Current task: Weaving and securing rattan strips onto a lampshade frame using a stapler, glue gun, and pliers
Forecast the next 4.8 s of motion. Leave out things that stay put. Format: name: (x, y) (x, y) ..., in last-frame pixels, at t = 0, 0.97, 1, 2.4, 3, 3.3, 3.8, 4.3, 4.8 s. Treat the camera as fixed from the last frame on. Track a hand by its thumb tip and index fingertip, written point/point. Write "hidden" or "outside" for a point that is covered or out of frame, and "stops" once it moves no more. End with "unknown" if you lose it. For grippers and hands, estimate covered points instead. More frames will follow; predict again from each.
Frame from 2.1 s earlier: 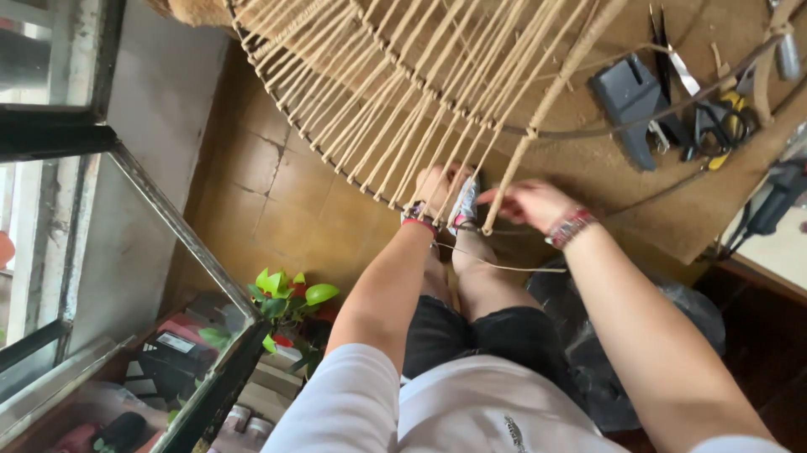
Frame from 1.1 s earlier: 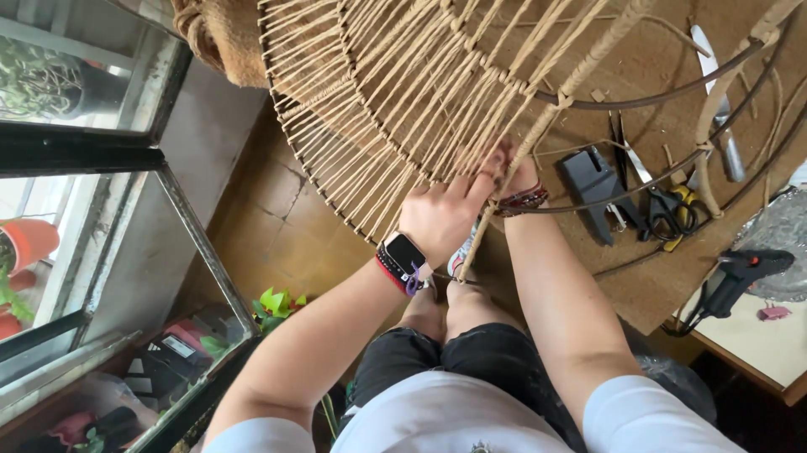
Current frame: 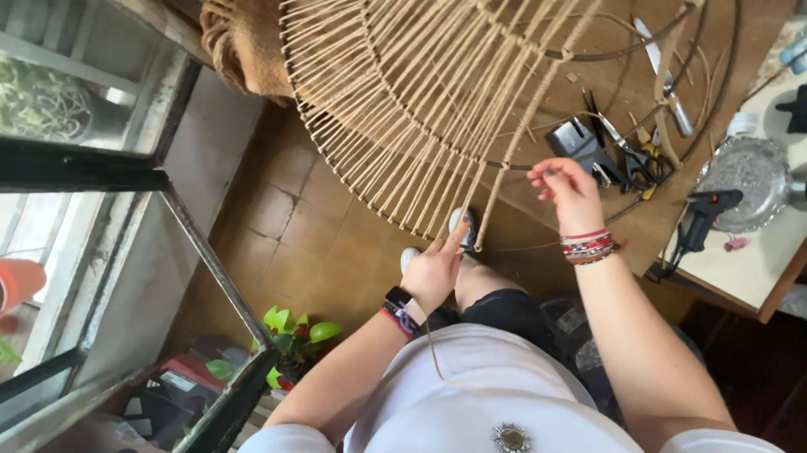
short rattan strip: (464, 214) (490, 157) (490, 152) (504, 125) (511, 127) (508, 122) (495, 139) (509, 142) (493, 133)
left hand: (457, 253)/(463, 218) (490, 237)/(480, 205) (491, 227)/(482, 199) (479, 177)/(481, 187) (470, 190)/(487, 173) (467, 193)/(484, 174) (476, 193)/(485, 182) (496, 191)/(503, 177) (495, 166)/(505, 183)
right hand: (544, 168)/(537, 165) (495, 72)/(486, 61) (495, 67)/(486, 55) (581, 54)/(564, 68) (542, 56)/(549, 57) (540, 59)/(548, 58) (530, 102)/(532, 100) (505, 191)/(505, 185) (605, 187)/(614, 167)

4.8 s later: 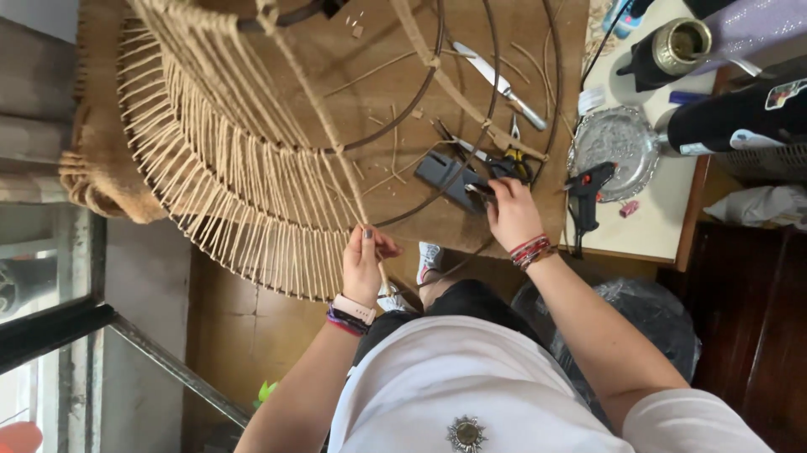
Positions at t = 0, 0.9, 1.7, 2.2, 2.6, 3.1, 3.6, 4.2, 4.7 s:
black-handled scissors: (496, 164) (496, 164) (496, 164) (496, 164) (496, 164) (496, 164) (496, 164) (421, 238) (376, 195)
black binder clip: (333, 6) (346, 26) (389, 250) (361, 243) (357, 234) stops
short rattan strip: (351, 201) (335, 212) (343, 192) (342, 192) (345, 192) (335, 200) (332, 204) (319, 202) (299, 202)
left hand: (364, 230)/(379, 241) (338, 248)/(342, 256) (330, 233)/(333, 247) (328, 233)/(332, 250) (329, 233)/(333, 249) (329, 237)/(336, 252) (329, 240)/(340, 254) (299, 259)/(315, 267) (278, 246)/(292, 254)
right hand: (486, 203)/(487, 183) (344, 50)/outside (396, 251)/(395, 231) (366, 251)/(360, 244) (354, 242)/(353, 245) (437, 234)/(434, 212) (521, 181)/(523, 175) (447, 256)/(442, 224) (390, 218)/(396, 193)

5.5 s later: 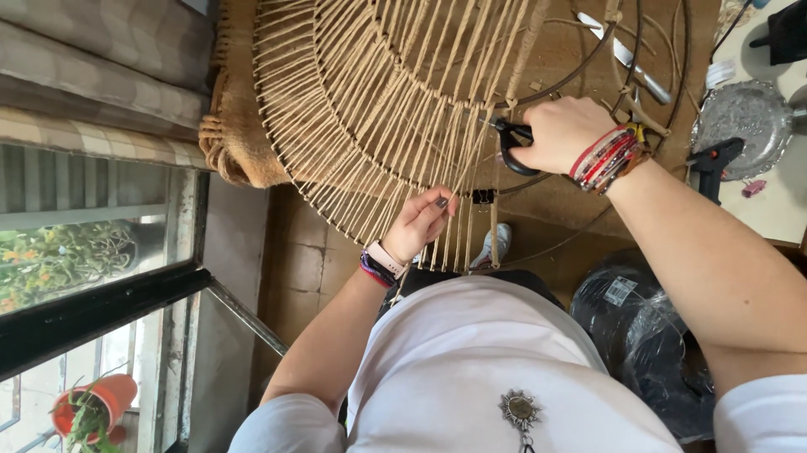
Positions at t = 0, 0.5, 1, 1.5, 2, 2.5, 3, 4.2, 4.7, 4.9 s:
black-handled scissors: (509, 135) (543, 208) (610, 208) (652, 128) stops
short rattan strip: (469, 161) (526, 243) (632, 232) (777, 190) outside hidden hidden hidden hidden hidden
long rattan strip: hidden hidden hidden hidden (670, 331) (669, 310) outside (716, 310) (696, 292) (658, 340)
left hand: (442, 199)/(455, 211) (494, 246)/(502, 249) (599, 247)/(602, 249) (723, 231)/(737, 239) outside (769, 319)/(781, 327) outside (500, 296)/(501, 279) (458, 274)/(446, 278) (608, 330)/(610, 296)
right hand: (513, 158)/(533, 146) (550, 233)/(556, 213) (606, 232)/(623, 215) (670, 225)/(666, 213) (670, 338)/(676, 332) (680, 312)/(680, 321) outside outside outside (792, 330)/(763, 334)

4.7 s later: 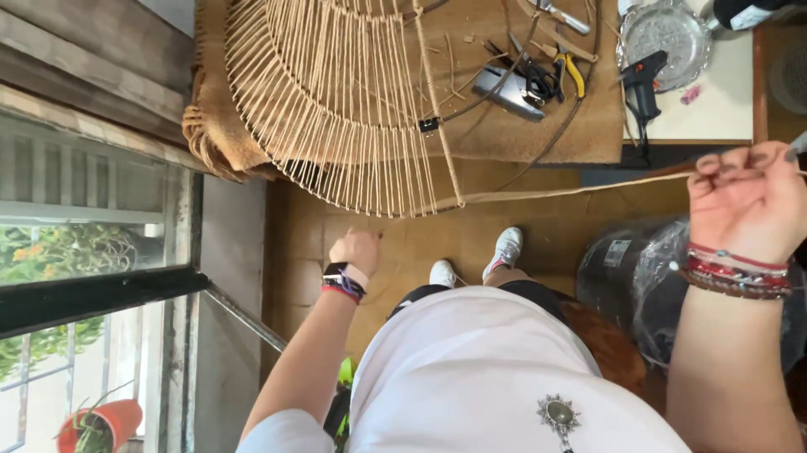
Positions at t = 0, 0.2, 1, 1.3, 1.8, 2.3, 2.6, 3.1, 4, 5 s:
long rattan strip: (555, 193) (510, 227) (535, 182) (493, 210) (479, 222) (479, 206) (489, 224) (499, 233) (503, 195) (519, 177)
left hand: (381, 235)/(375, 243) (482, 237)/(478, 207) (372, 238)/(368, 237) (461, 227)/(461, 221) (491, 234)/(488, 235) (413, 246)/(407, 249) (449, 239)/(451, 216) (456, 248)/(464, 238) (434, 235)/(412, 204) (382, 233)/(381, 236)
right hand: (753, 151)/(740, 156) (586, 179)/(568, 189) (742, 151)/(728, 158) (591, 174)/(569, 177) (523, 188)/(511, 206) (571, 168)/(558, 180) (549, 189)/(536, 190) (583, 181)/(567, 182) (629, 164)/(614, 169) (707, 148)/(684, 154)

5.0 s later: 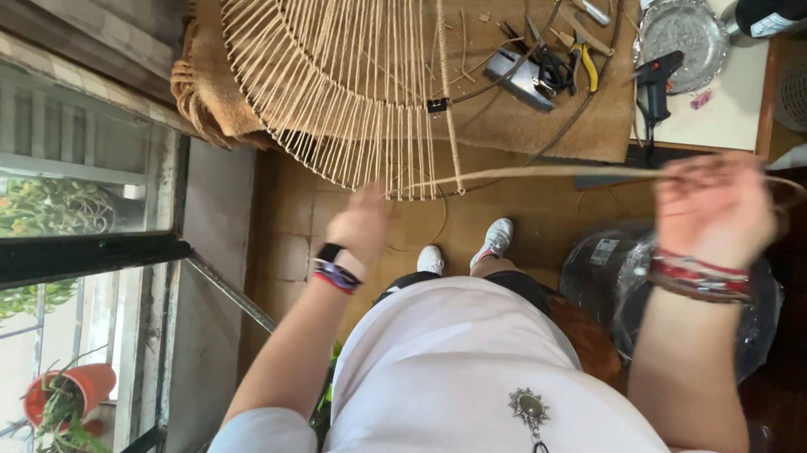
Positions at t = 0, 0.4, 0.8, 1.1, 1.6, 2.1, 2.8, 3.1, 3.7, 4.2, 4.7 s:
black-handled scissors: (549, 63) (549, 63) (549, 63) (549, 63) (549, 63) (549, 63) (535, 78) (609, 97) (708, 198) (789, 250) (684, 231)
long rattan strip: (530, 172) (524, 195) (498, 213) (515, 212) (566, 152) (598, 94) (556, 108) (550, 119) (575, 215) (592, 236) (583, 243)
left hand: (381, 218)/(379, 221) (366, 221)/(359, 227) (469, 233)/(472, 216) (452, 219)/(448, 198) (499, 166)/(501, 122) (576, 127)/(562, 78) (536, 119)/(541, 129) (511, 127)/(510, 134) (416, 233)/(411, 228) (487, 236)/(480, 233) (554, 251)/(567, 263)
right hand: (729, 159)/(705, 164) (748, 163)/(718, 164) (592, 189)/(564, 186) (642, 173)/(615, 173) (664, 109)/(646, 116) (650, 56)/(620, 62) (538, 96)/(549, 86) (608, 123)/(617, 110) (668, 189)/(688, 192) (723, 237)/(743, 235) (618, 246)/(638, 230)

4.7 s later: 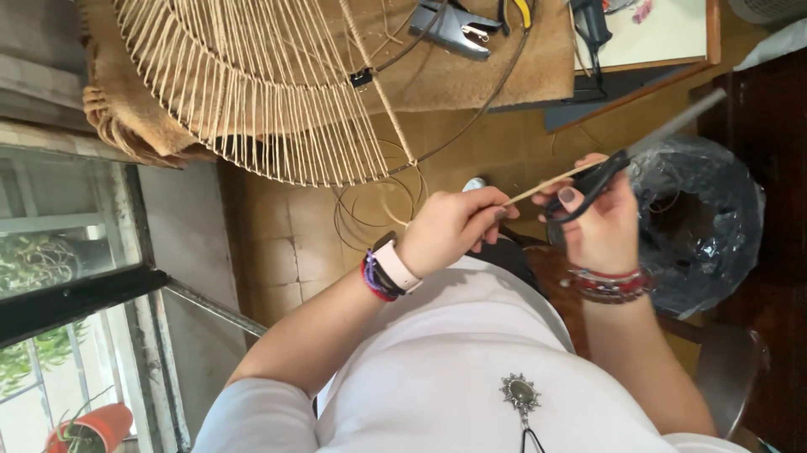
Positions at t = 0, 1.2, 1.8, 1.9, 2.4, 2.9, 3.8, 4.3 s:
black-handled scissors: (618, 161) outside outside outside (454, 13) outside stops
yellow-handled pliers: (517, 9) (517, 9) (517, 9) (517, 9) (517, 9) outside (436, 80) (426, 95)
long rattan strip: (527, 194) (787, 154) outside outside (498, 63) (404, 79) (371, 72) (359, 92)
left hand: (497, 209)/(513, 218) (753, 154)/(771, 155) outside outside (502, 87)/(513, 74) (406, 97)/(420, 94) (368, 87)/(379, 84) (366, 103)/(375, 105)
right hand: (563, 189)/(582, 167) (742, 208)/(759, 185) (776, 64)/(798, 21) (714, 49)/(725, 4) (476, 44)/(465, 28) (497, 46)/outside (471, 100)/(443, 71) (456, 109)/(439, 81)

